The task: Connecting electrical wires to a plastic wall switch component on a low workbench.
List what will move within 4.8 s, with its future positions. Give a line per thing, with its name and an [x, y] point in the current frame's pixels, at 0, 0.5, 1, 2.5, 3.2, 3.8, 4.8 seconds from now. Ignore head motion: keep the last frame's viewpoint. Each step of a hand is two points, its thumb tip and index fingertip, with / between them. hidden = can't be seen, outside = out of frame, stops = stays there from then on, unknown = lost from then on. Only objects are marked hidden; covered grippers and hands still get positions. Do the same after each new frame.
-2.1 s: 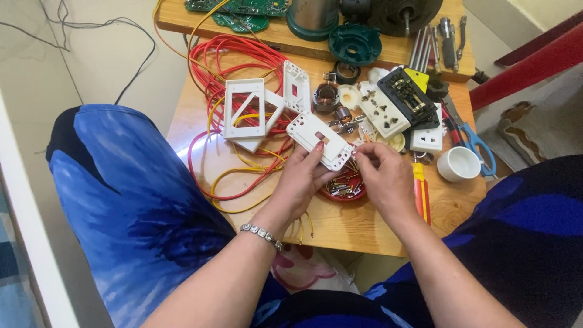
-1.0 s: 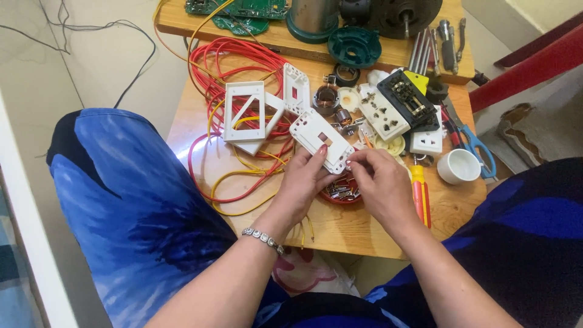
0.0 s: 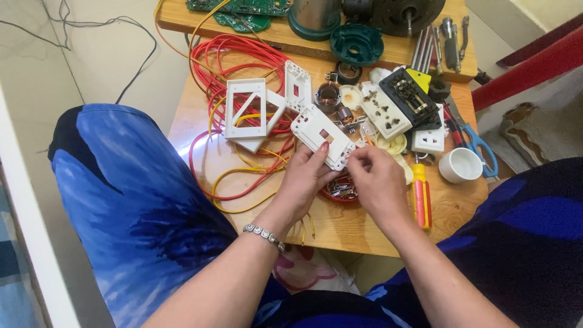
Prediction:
small white tissue wad: [347, 159] [345, 157] [344, 156] [338, 165] [337, 158] [342, 153] [356, 151]
right hand: [350, 163]/[350, 162] [349, 162]/[349, 160] [347, 162]/[348, 160] [341, 167]/[342, 165] [341, 160]/[341, 158] [346, 156]/[347, 152] [359, 155]/[360, 151]

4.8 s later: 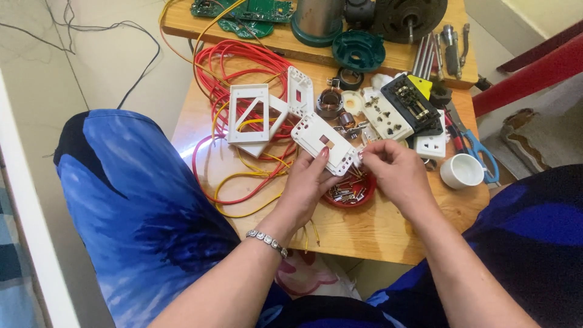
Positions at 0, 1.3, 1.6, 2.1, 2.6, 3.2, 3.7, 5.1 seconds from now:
white plastic switch plate: [325, 144] [322, 144] [323, 143] [325, 146] [322, 144] [330, 145] [332, 150] [336, 173]
small white tissue wad: [359, 156] [347, 157] [360, 151] [360, 155] [352, 162] [369, 155] [363, 156] [360, 149]
left hand: [325, 148]/[328, 146] [323, 148]/[325, 147] [324, 149]/[325, 147] [320, 147]/[321, 144] [318, 147]/[321, 140] [325, 145]/[330, 140] [330, 149]/[330, 145] [342, 171]/[337, 156]
right hand: [362, 160]/[362, 156] [350, 160]/[351, 157] [365, 156]/[365, 154] [366, 159]/[362, 153] [356, 164]/[354, 158] [376, 159]/[375, 152] [368, 160]/[364, 152] [362, 153]/[360, 145]

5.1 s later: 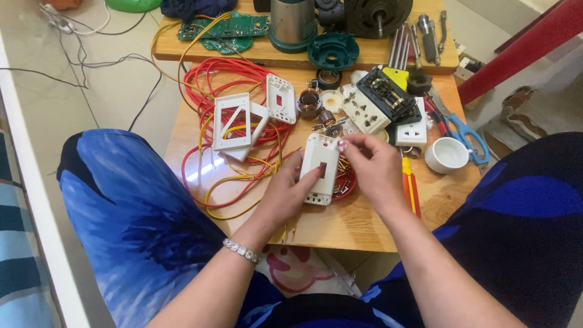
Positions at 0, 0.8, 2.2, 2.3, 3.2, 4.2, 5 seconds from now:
white plastic switch plate: [320, 169] [326, 176] [331, 177] [331, 177] [286, 144] stops
small white tissue wad: [342, 145] [335, 147] [329, 140] [327, 141] [323, 150] [317, 153] [323, 158]
left hand: [323, 167]/[320, 154] [327, 172]/[323, 156] [326, 175]/[323, 161] [325, 175]/[322, 161] [289, 146]/[291, 143] [285, 143]/[298, 142] [284, 144]/[296, 143]
right hand: [344, 148]/[342, 141] [340, 149]/[341, 145] [333, 142]/[335, 138] [329, 143]/[331, 140] [325, 154]/[321, 145] [319, 155]/[319, 155] [326, 163]/[324, 158]

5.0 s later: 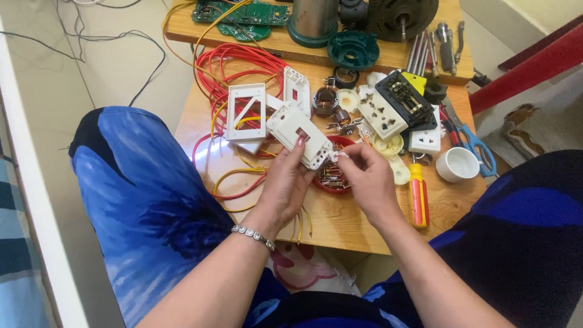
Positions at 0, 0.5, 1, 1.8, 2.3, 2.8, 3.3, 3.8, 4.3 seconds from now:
white plastic switch plate: [300, 136] [297, 133] [296, 132] [305, 136] [314, 141] [317, 140] [324, 145] [332, 157] [323, 147]
small white tissue wad: [337, 156] [321, 165] [315, 169] [325, 160] hidden hidden hidden [354, 146] [347, 142]
left hand: [300, 139]/[310, 139] [299, 138]/[308, 135] [297, 137]/[306, 136] [291, 130]/[314, 131] [278, 136]/[324, 140] [278, 136]/[329, 143] [305, 136]/[331, 141] [327, 150]/[339, 157] [311, 140]/[312, 136]
right hand: [340, 161]/[337, 156] [320, 170]/[319, 161] [319, 172]/[312, 165] [326, 163]/[328, 157] [319, 163]/[322, 159] [317, 157]/[322, 153] [338, 148]/[344, 144] [359, 141]/[358, 140] [347, 146]/[346, 138]

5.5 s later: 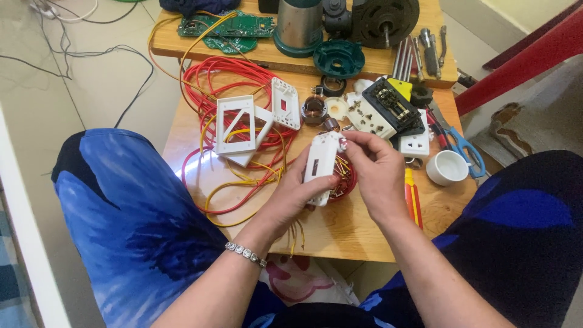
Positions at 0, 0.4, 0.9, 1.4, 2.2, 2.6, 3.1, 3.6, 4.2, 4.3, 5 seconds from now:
white plastic switch plate: [321, 169] [327, 174] [324, 169] [318, 168] [318, 166] [317, 164] [305, 159] [318, 167] [316, 167] [322, 172] [321, 169]
small white tissue wad: [342, 143] [338, 150] [337, 148] [329, 154] [324, 158] [324, 162] [308, 179] [325, 168] [331, 164] stops
left hand: [342, 179]/[314, 145] [339, 175]/[330, 155] [327, 159]/[327, 149] [310, 152]/[330, 161] [313, 156]/[325, 156] [311, 155]/[324, 157] [292, 144]/[302, 144] [306, 154]/[318, 158] [305, 157]/[321, 164] [315, 158]/[326, 169] [318, 158]/[330, 162]
right hand: [345, 146]/[343, 133] [343, 151]/[339, 141] [342, 151]/[340, 141] [334, 161]/[333, 153] [330, 165]/[332, 160] [329, 166]/[330, 162] [312, 183]/[310, 177] [327, 169]/[329, 165] [325, 172]/[327, 169] [336, 167]/[338, 164] [336, 164]/[336, 165]

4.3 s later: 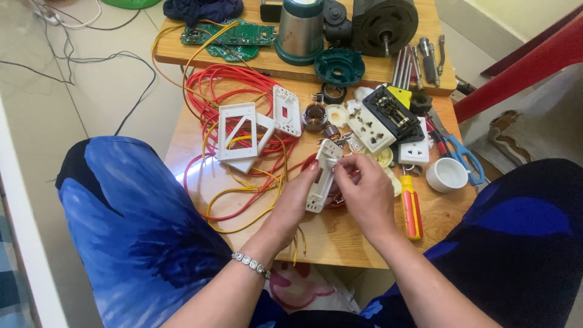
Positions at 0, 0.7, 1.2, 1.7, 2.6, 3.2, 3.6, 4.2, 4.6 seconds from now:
white plastic switch plate: [323, 176] [323, 173] [316, 165] [326, 172] [337, 171] [330, 187] [328, 186] [325, 179] [326, 180]
small white tissue wad: [333, 167] [334, 164] [336, 162] [337, 160] [352, 151] [327, 170] [323, 165] [333, 160] [334, 160]
left hand: [317, 162]/[327, 173] [320, 163]/[331, 166] [310, 156]/[316, 149] [325, 163]/[331, 160] [309, 146]/[340, 156] [300, 149]/[349, 181] [297, 148]/[346, 173] [297, 148]/[333, 163] [301, 152]/[331, 163]
right hand: [337, 171]/[339, 168] [338, 168]/[338, 168] [318, 183]/[322, 181] [340, 166]/[342, 166] [354, 156]/[354, 151] [333, 166]/[327, 156] [332, 165]/[323, 156] [340, 162]/[337, 157] [339, 164]/[339, 161]

